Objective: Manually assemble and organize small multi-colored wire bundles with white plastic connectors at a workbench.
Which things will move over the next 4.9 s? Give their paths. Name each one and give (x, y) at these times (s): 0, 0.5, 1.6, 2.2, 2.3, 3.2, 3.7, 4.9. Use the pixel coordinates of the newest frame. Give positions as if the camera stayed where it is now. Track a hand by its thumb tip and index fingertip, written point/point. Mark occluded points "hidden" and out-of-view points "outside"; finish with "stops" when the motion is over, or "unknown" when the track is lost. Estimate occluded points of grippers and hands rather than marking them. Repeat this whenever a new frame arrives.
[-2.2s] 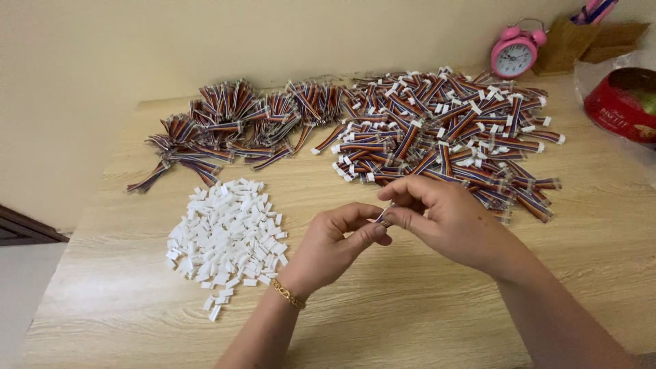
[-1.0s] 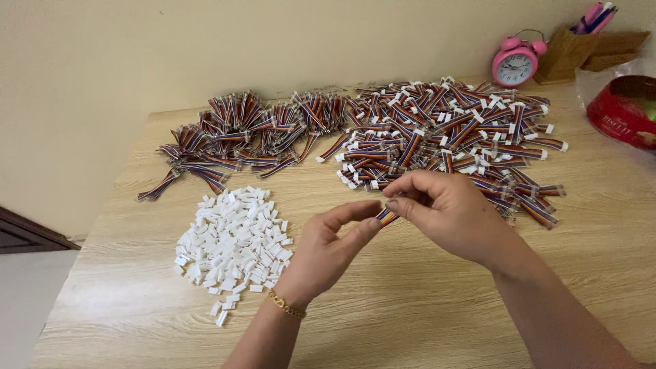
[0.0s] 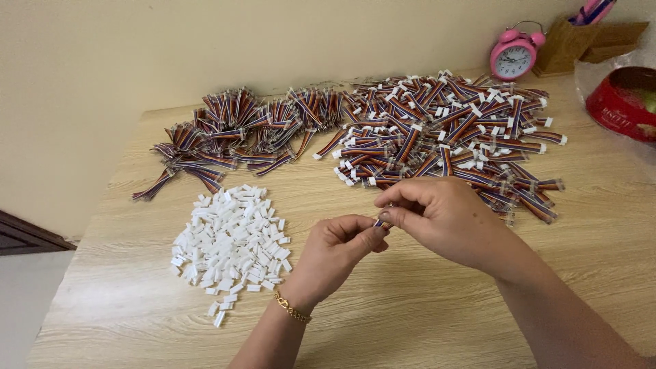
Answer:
multi-colored ribbon wire: (381, 224) (387, 225) (380, 226) (392, 231) (393, 233) (385, 247) (378, 236) (372, 215)
left hand: (380, 233)/(387, 237) (364, 244)/(367, 255) (371, 246)/(369, 214) (381, 242)/(389, 240) (375, 250)/(384, 247) (375, 258)/(376, 261) (361, 247)/(367, 251) (364, 218)/(370, 214)
right hand: (392, 216)/(379, 208) (408, 213)/(396, 196) (402, 220)/(402, 222) (407, 227)/(397, 229) (409, 225)/(397, 223) (394, 243)/(395, 247) (399, 232)/(407, 243) (374, 223)/(369, 230)

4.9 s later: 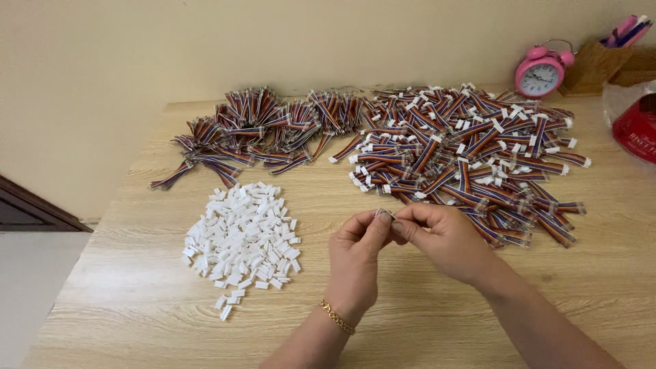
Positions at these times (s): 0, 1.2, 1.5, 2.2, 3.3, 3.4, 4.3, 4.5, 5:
multi-colored ribbon wire: (394, 218) (381, 223) (376, 221) (378, 221) (380, 221) (380, 222) (383, 228) stops
small white plastic connector: hidden hidden hidden hidden (358, 213) (358, 216) (366, 224) stops
left hand: (386, 220)/(392, 217) (305, 221)/(301, 210) (295, 227)/(293, 223) (296, 228)/(296, 232) (360, 217)/(363, 205) (352, 209)/(361, 208) (360, 222)/(366, 217) stops
right hand: (395, 226)/(389, 233) (384, 229)/(380, 235) (379, 228)/(376, 235) (382, 226)/(379, 235) (384, 226)/(383, 235) (383, 227)/(383, 236) (390, 240)/(389, 242) stops

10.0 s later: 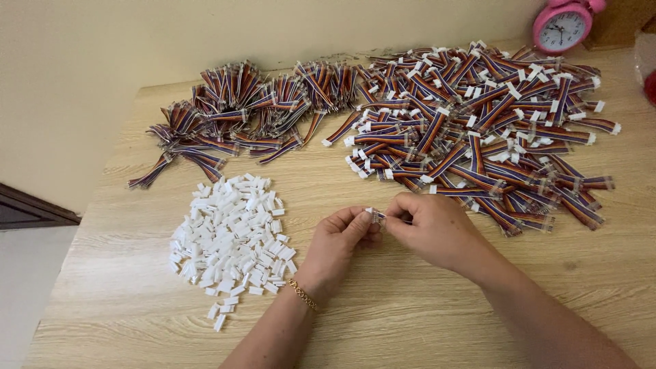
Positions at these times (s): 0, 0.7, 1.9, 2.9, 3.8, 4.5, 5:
right hand: (389, 226)/(390, 227) (390, 225)/(392, 228) (397, 225)/(394, 226) (401, 217)/(399, 224) (394, 221)/(393, 222) (394, 222)/(394, 225) (388, 219)/(388, 218)

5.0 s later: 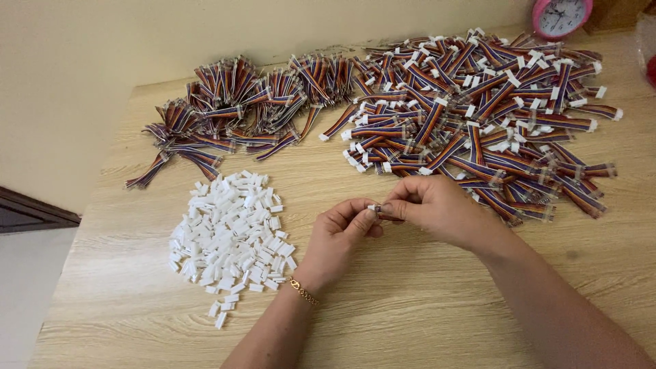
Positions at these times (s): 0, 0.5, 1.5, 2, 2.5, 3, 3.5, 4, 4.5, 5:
left hand: (371, 211)/(377, 208) (375, 214)/(380, 209) (379, 218)/(383, 211) (373, 212)/(377, 205) (379, 218)/(382, 210) (375, 215)/(379, 207) (374, 216)/(377, 206) (364, 210)/(370, 201) (360, 204)/(370, 194) (361, 205)/(369, 197)
right hand: (387, 212)/(387, 212) (391, 219)/(394, 216) (399, 219)/(397, 230) (396, 217)/(400, 227) (396, 218)/(400, 229) (392, 217)/(393, 225) (392, 213)/(394, 221) (406, 223)/(406, 230) (423, 220)/(415, 212) (399, 220)/(399, 208)

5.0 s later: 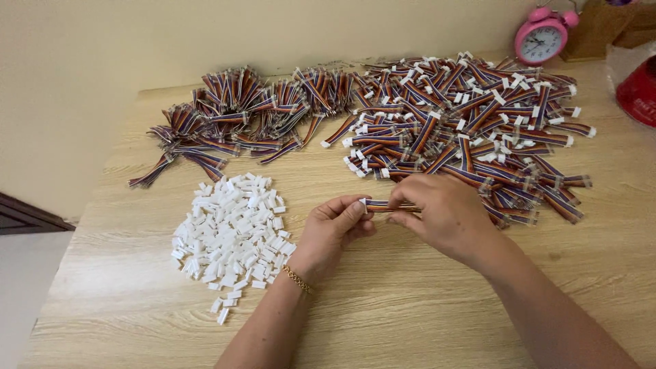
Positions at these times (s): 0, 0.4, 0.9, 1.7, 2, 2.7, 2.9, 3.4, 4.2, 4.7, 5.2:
multi-colored ribbon wire: (391, 206) (388, 207) (386, 209) (390, 213) (387, 210) (386, 211) (386, 212) (376, 199) hidden hidden hidden
small white plastic connector: (363, 204) (364, 206) (363, 206) (367, 207) (365, 208) (366, 208) (368, 210) (350, 195) hidden hidden hidden
left hand: (359, 205)/(366, 199) (360, 205)/(367, 201) (358, 204)/(366, 197) (364, 207)/(369, 197) (364, 208)/(365, 196) (365, 209)/(364, 194) (368, 210)/(365, 194) (346, 199)/(348, 186) (417, 245)/(424, 231) (366, 185)/(354, 151) (420, 185)/(404, 135)
right hand: (394, 219)/(395, 207) (395, 215)/(400, 211) (394, 219)/(395, 214) (384, 221)/(390, 219) (382, 212)/(390, 211) (381, 213)/(389, 216) (380, 217)/(389, 217) (404, 203)/(400, 200) (484, 248)/(481, 233) (497, 161)/(503, 129) (416, 93)/(420, 79)

